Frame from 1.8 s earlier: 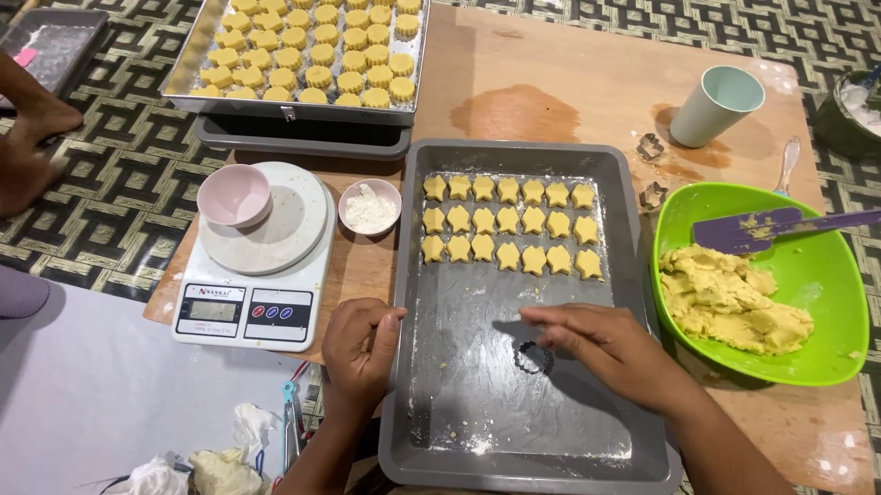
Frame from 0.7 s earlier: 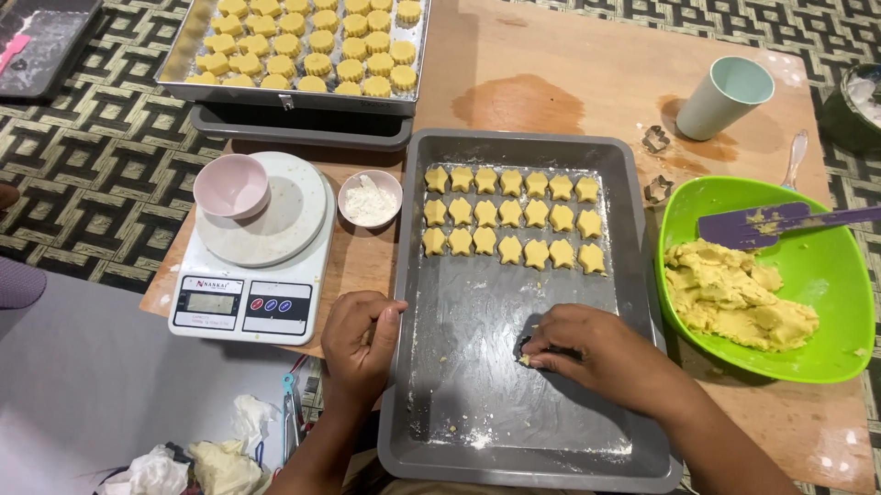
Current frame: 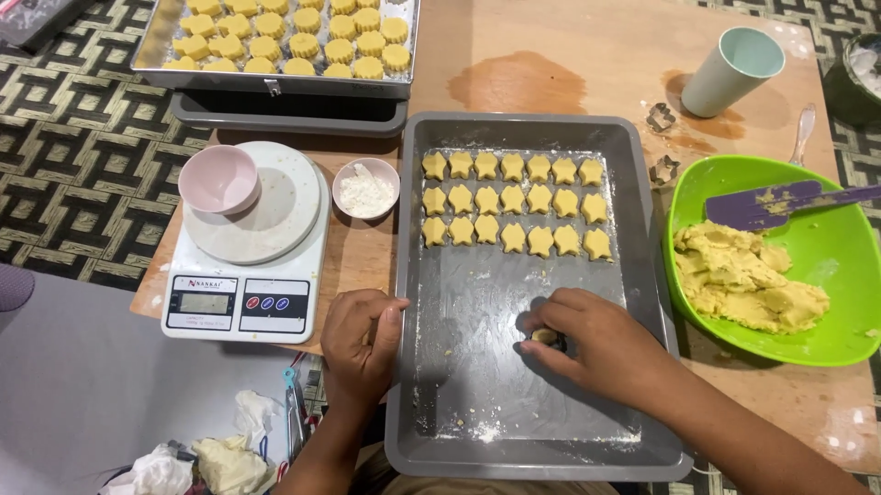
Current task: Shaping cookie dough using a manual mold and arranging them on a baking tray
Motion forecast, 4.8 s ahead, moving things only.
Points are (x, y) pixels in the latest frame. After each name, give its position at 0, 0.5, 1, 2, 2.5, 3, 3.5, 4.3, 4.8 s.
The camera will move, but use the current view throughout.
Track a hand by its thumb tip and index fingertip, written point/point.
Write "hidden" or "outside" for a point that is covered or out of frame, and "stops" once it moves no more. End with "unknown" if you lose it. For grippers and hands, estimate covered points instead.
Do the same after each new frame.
small lump of yellow dough: (545, 337) hidden hidden (548, 354) (548, 350) (549, 350) (548, 355) (538, 346) (538, 346)
left hand: (394, 312)/(404, 307) (397, 314)/(405, 307) (396, 315)/(405, 310) (396, 318)/(404, 312) (397, 318)/(405, 312) (398, 318)/(407, 310) (398, 319)/(406, 313) (365, 245)/(302, 179) (389, 219)/(338, 167)
right hand: (530, 350)/(530, 330) (575, 367)/(542, 334) (580, 375)/(551, 345) (561, 397)/(552, 340) (564, 409)/(547, 348) (554, 402)/(544, 354) (563, 392)/(552, 341) unknown

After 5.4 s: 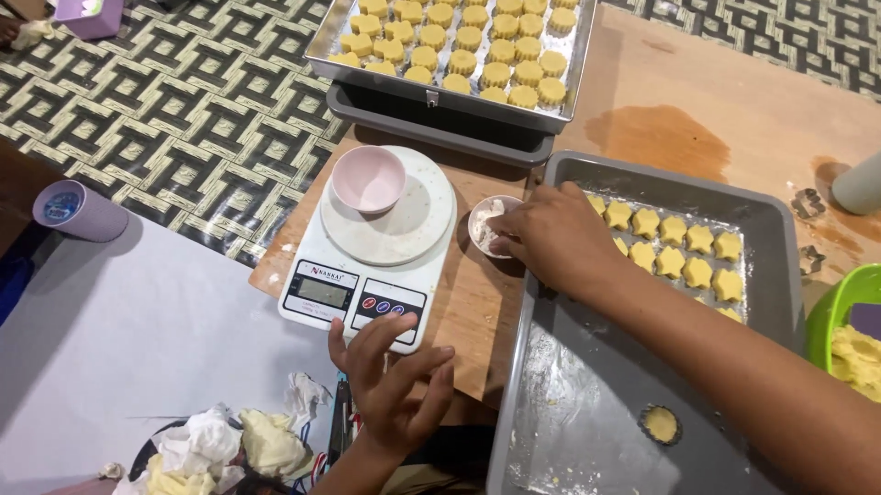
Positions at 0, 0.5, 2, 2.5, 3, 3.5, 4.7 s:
round fluted metal cookie cutter: (659, 424) (659, 424) (663, 430) (692, 452) (725, 478) stops
small lump of yellow dough: (661, 424) (661, 424) (659, 428) (708, 392) stops
left hand: (447, 363)/(449, 353) (492, 354)/(488, 343) (512, 345)/(513, 336) (512, 345)/(513, 336) (512, 347)/(514, 339) (514, 349)/(515, 343) (499, 345)/(501, 338)
right hand: (500, 246)/(500, 226) (510, 236)/(510, 231) (654, 452)/(657, 410) (640, 397)/(627, 354) outside/(670, 413) outside/(636, 446) (493, 272)/(493, 205)

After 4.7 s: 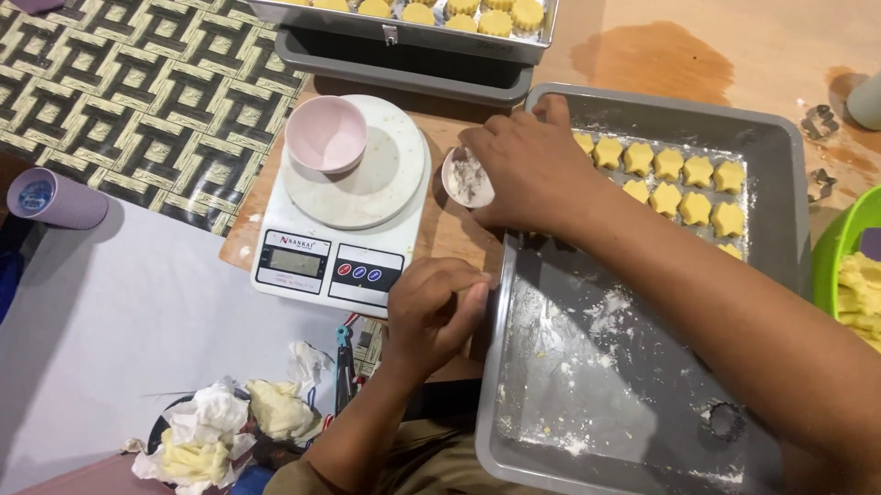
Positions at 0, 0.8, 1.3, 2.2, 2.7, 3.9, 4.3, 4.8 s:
small pink bowl of flour: (472, 176) (619, 286) (559, 285) (452, 196) (453, 208) (456, 215) stops
left hand: (483, 292)/(485, 285) (611, 356)/(616, 222) (559, 343)/(570, 230) (478, 233)/(418, 173) (485, 247)/(418, 174) (500, 294)/(502, 270) (514, 289)/(517, 275) (514, 299)/(515, 277)
right hand: (479, 217)/(475, 143) (604, 372)/(599, 280) (715, 403)/(681, 347) (668, 376)/(655, 340) (674, 380)/(658, 342) (574, 402)/(557, 323) (570, 357)/(559, 285) (740, 401)/(737, 372)

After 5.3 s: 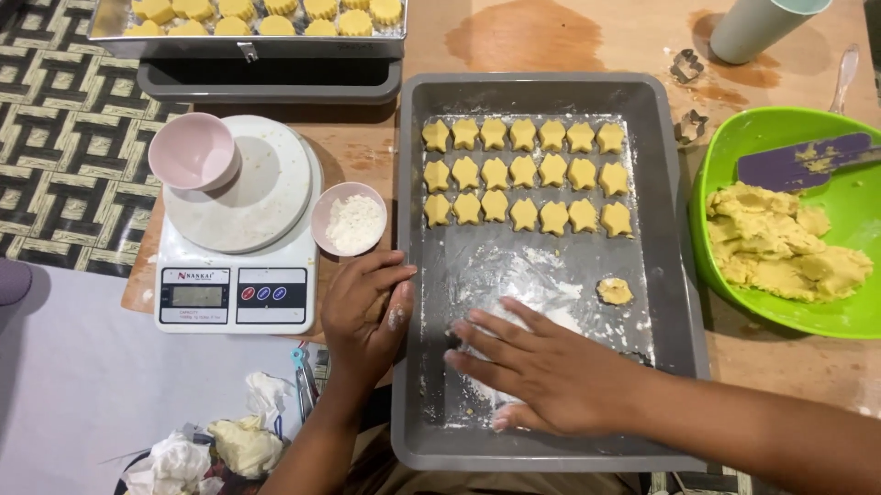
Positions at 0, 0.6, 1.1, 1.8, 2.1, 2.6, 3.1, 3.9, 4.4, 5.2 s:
round fluted metal cookie cutter: (635, 363) (635, 363) (635, 363) (635, 363) (635, 363) (635, 363) (635, 363) (541, 340) (529, 343) (513, 321)
small lump of yellow dough: (614, 292) (614, 292) (614, 292) (614, 292) (614, 292) (626, 300) (638, 310) (615, 276) (600, 255) (561, 289)
left hand: (413, 290)/(410, 271) (416, 290)/(415, 269) (417, 290)/(414, 270) (417, 288)/(416, 273) (417, 291)/(416, 273) (416, 292)/(415, 274) (415, 294)/(412, 274) (433, 301)/(431, 279) (524, 365)/(520, 307) (507, 338)/(503, 303)
right hand: (497, 422)/(456, 350) (573, 389)/(573, 296) (592, 375)/(584, 293) (653, 359)/(619, 321) (652, 399)/(634, 345) (631, 309)/(606, 267) (646, 330)/(624, 306) (555, 353)/(539, 320) (600, 267)/(585, 249) (578, 294)/(554, 273)

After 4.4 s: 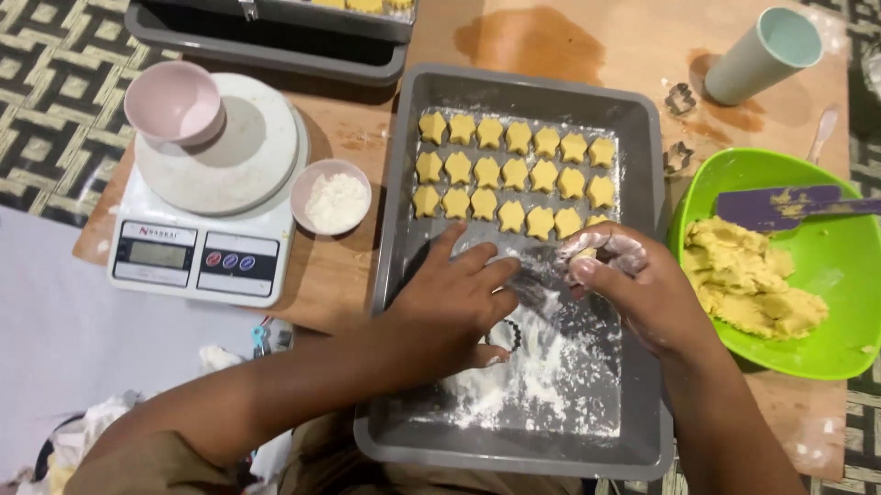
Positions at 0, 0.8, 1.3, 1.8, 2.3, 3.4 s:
round fluted metal cookie cutter: (502, 337) (491, 313) (489, 318) (491, 321) (493, 320) (498, 315)
small lump of yellow dough: (584, 258) (541, 287) (519, 305) (497, 322) stops
left hand: (495, 358)/(498, 301) (482, 329)/(483, 295) (480, 334)/(481, 294) (481, 335)/(480, 302) (482, 329)/(482, 299) (478, 327)/(487, 297)
right hand: (582, 270)/(569, 252) (556, 295)/(535, 272) (534, 337)/(509, 320) (553, 337)/(506, 307) (564, 343)/(509, 307) (557, 336)/(511, 301)

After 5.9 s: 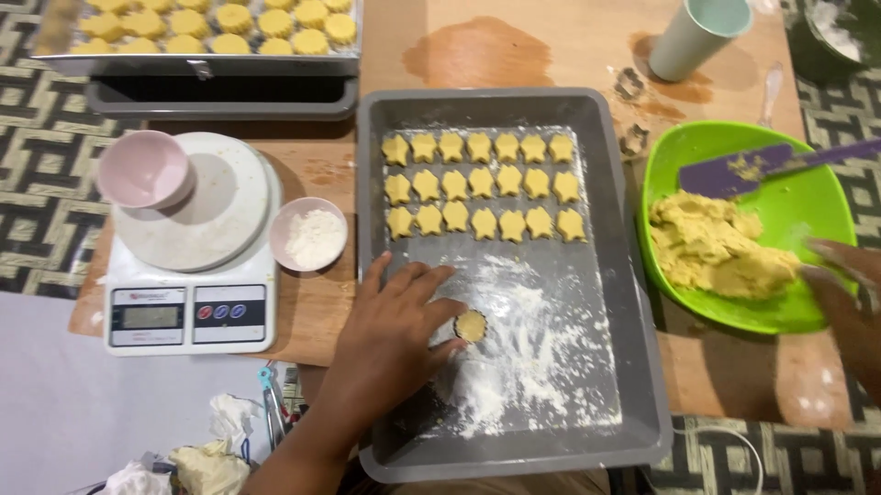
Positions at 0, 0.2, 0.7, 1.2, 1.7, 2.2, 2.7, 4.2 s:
pinch of yellow dough: hidden hidden (733, 197) (462, 323) hidden hidden hidden hidden
left hand: (459, 344)/(460, 306) (448, 344)/(451, 310) (445, 352)/(447, 312) (444, 343)/(443, 312) (452, 349)/(455, 308) (454, 345)/(452, 315) (452, 350)/(453, 311) (447, 347)/(446, 317)
right hand: (813, 278)/(818, 252) (713, 223)/(726, 203) (736, 196)/(727, 204) (483, 335)/(469, 316) (515, 359)/(470, 322) (516, 351)/(469, 318) (544, 338)/(480, 314) (529, 352)/(468, 320)

